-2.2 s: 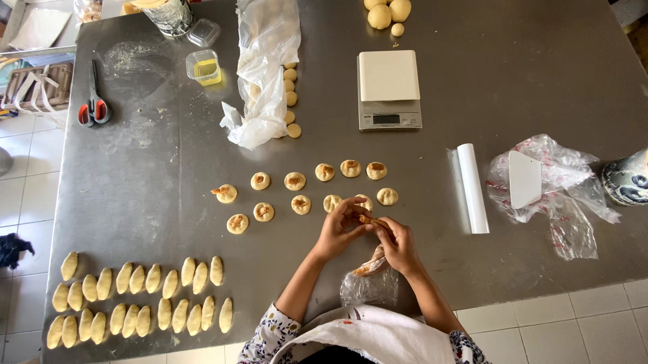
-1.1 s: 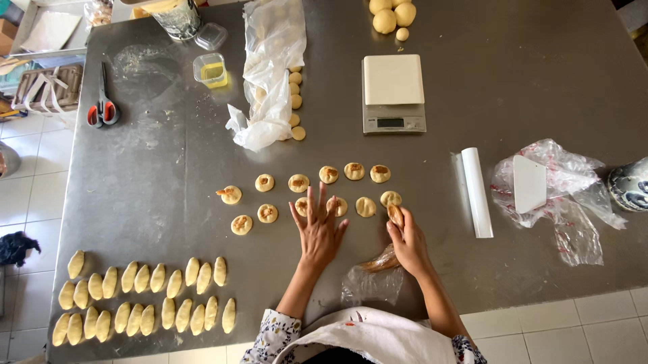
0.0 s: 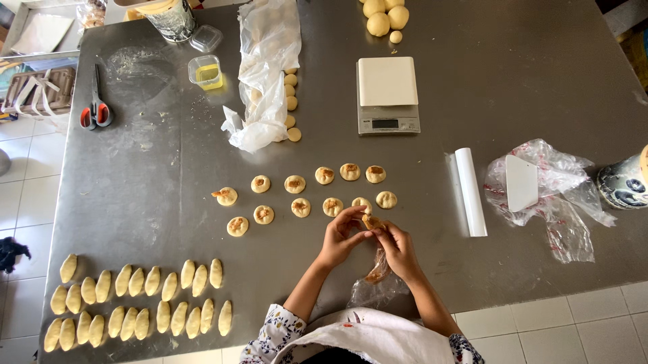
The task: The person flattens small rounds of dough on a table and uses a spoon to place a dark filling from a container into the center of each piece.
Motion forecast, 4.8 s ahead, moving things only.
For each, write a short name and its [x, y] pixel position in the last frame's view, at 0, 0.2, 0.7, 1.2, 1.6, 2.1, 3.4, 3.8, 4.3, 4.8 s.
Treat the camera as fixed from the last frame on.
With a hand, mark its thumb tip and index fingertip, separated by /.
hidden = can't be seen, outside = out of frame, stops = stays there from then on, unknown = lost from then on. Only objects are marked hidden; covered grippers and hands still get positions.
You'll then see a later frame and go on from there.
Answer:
plastic piping bag of brown filling: [378, 270] [377, 272] [377, 273] [377, 274] [378, 274] [391, 267] [409, 242] [407, 239] [407, 236] [408, 230]
left hand: [370, 234]/[367, 209] [373, 234]/[376, 222] [369, 226]/[370, 222] [363, 222]/[367, 223] [355, 215]/[349, 206] [363, 214]/[371, 195] [402, 248]/[400, 248] [402, 247]/[399, 249] [398, 249]/[398, 249] [411, 227]/[406, 230]
right hand: [378, 229]/[371, 228] [375, 230]/[369, 240] [375, 229]/[364, 223] [373, 232]/[365, 236] [377, 233]/[367, 230] [403, 226]/[401, 242] [410, 229]/[411, 230] [422, 219]/[423, 221] [421, 220]/[423, 211] [425, 220]/[428, 216]

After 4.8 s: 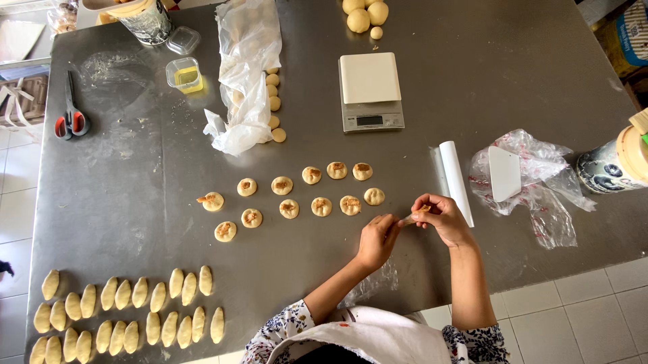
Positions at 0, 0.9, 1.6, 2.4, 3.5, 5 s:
plastic piping bag of brown filling: [398, 226] [363, 261] [399, 251] [393, 253] stops
filled dough piece: [213, 201] [213, 201] [225, 194] [274, 255] [271, 257] [205, 191]
left hand: [401, 223]/[396, 226] [260, 226]/[257, 220] [220, 196]/[221, 188] [267, 252]/[268, 240] [283, 283]/[276, 262] [217, 195]/[208, 190]
right hand: [414, 215]/[417, 211] [378, 202]/[376, 189] [363, 227]/[378, 209] [281, 251]/[278, 242] [286, 277]/[277, 259] [282, 249]/[277, 221]

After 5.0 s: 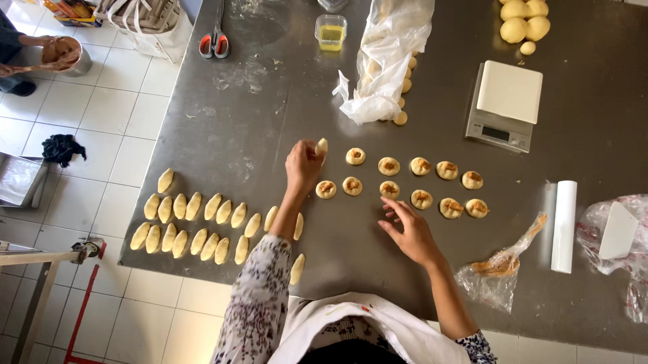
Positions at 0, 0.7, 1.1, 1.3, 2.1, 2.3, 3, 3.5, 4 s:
filled dough piece: [325, 189] [329, 192] [331, 199] [326, 198] [323, 205] [331, 212] [303, 151] stops
left hand: [323, 156]/[315, 149] [325, 189]/[324, 180] [329, 210]/[330, 201] [331, 228]/[329, 206] [323, 213]/[314, 189] [329, 223]/[326, 200] [305, 152]/[301, 143] [345, 188]/[346, 178] [351, 217]/[350, 198]
right hand: [380, 226]/[382, 198] [334, 187]/[331, 180] [335, 203]/[333, 199] [336, 221]/[333, 205] [335, 215]/[329, 190] [339, 216]/[330, 187] [375, 219]/[374, 197] [356, 183]/[353, 177] [357, 212]/[355, 198]

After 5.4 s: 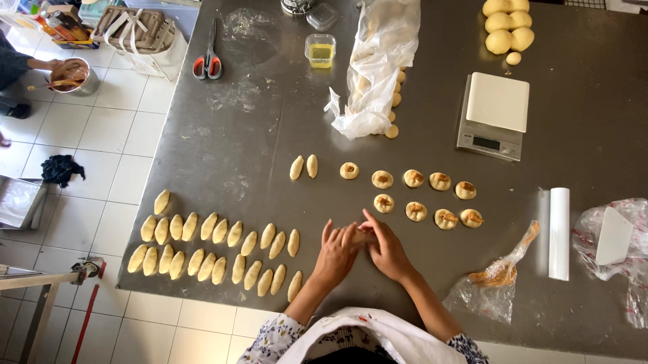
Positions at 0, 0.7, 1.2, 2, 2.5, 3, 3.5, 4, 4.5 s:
filled dough piece: [359, 236] [286, 164] stops
filled dough piece: [384, 203] [384, 203] [380, 207] [384, 203] [391, 212] [381, 253] [272, 156] [268, 164] [268, 164]
left hand: [356, 247]/[353, 224] [288, 159]/[281, 144] [374, 208]/[378, 199] [378, 233]/[380, 210] [382, 221]/[384, 196] [375, 259]/[379, 245] [271, 156]/[261, 148] [341, 168]/[343, 163] [345, 197]/[345, 180]
right hand: [371, 242]/[366, 211] [404, 226]/[401, 208] [388, 208]/[385, 200] [386, 229]/[388, 212] [388, 223]/[399, 197] [401, 243]/[404, 211] [410, 229]/[414, 204] [349, 166]/[347, 163] [353, 195]/[351, 180]

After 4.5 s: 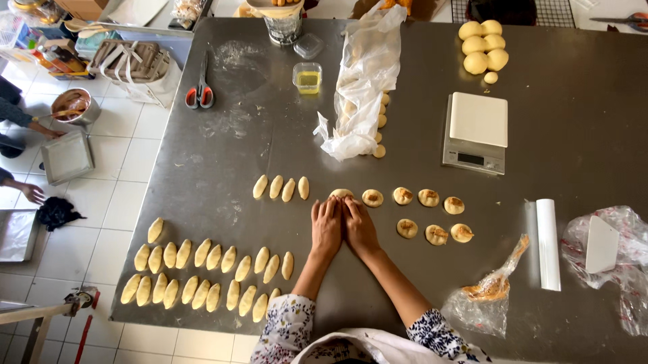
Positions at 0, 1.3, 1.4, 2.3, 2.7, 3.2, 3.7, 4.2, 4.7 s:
filled dough piece: [341, 194] [351, 224] [354, 228] [319, 185] stops
filled dough piece: [373, 197] [373, 197] [373, 197] [371, 202] [371, 201] [374, 211] [378, 227] [335, 178] [336, 184]
left hand: [338, 215]/[338, 198] [355, 233]/[361, 220] [353, 231]/[359, 221] [364, 208]/[369, 197] [365, 219]/[366, 203] [371, 214]/[369, 198] [378, 224]/[380, 217] [348, 187]/[339, 168] [397, 234]/[402, 226]
right hand: [346, 213]/[344, 198] [371, 220]/[385, 200] [373, 221]/[387, 202] [377, 207]/[374, 198] [373, 219]/[376, 204] [383, 224]/[383, 215] [417, 223]/[418, 215] [420, 222]/[419, 214] [412, 233]/[409, 226]

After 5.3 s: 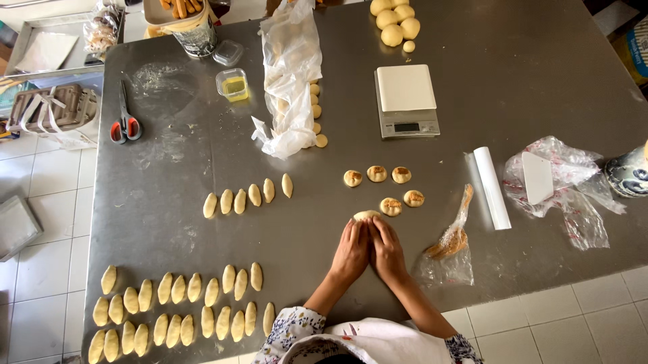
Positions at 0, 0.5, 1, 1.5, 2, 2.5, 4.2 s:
plastic piping bag of brown filling: [451, 244] [451, 244] [451, 244] [451, 244] [451, 244] [451, 244] [438, 266]
filled dough piece: [366, 216] [376, 224] [373, 237] [300, 185] stops
filled dough piece: [390, 206] [390, 206] [390, 206] [390, 206] [397, 210] [399, 210] [226, 199]
left hand: [366, 241]/[366, 220] [377, 229]/[378, 215] [371, 239]/[373, 232] [330, 194]/[324, 184] [388, 215]/[388, 207] [396, 241]/[394, 220] [235, 217]/[221, 203]
right hand: [373, 235]/[371, 219] [397, 237]/[402, 227] [412, 232]/[416, 221] [407, 211]/[406, 200] [395, 214]/[393, 209] [402, 235]/[398, 219] [442, 211]/[439, 206]

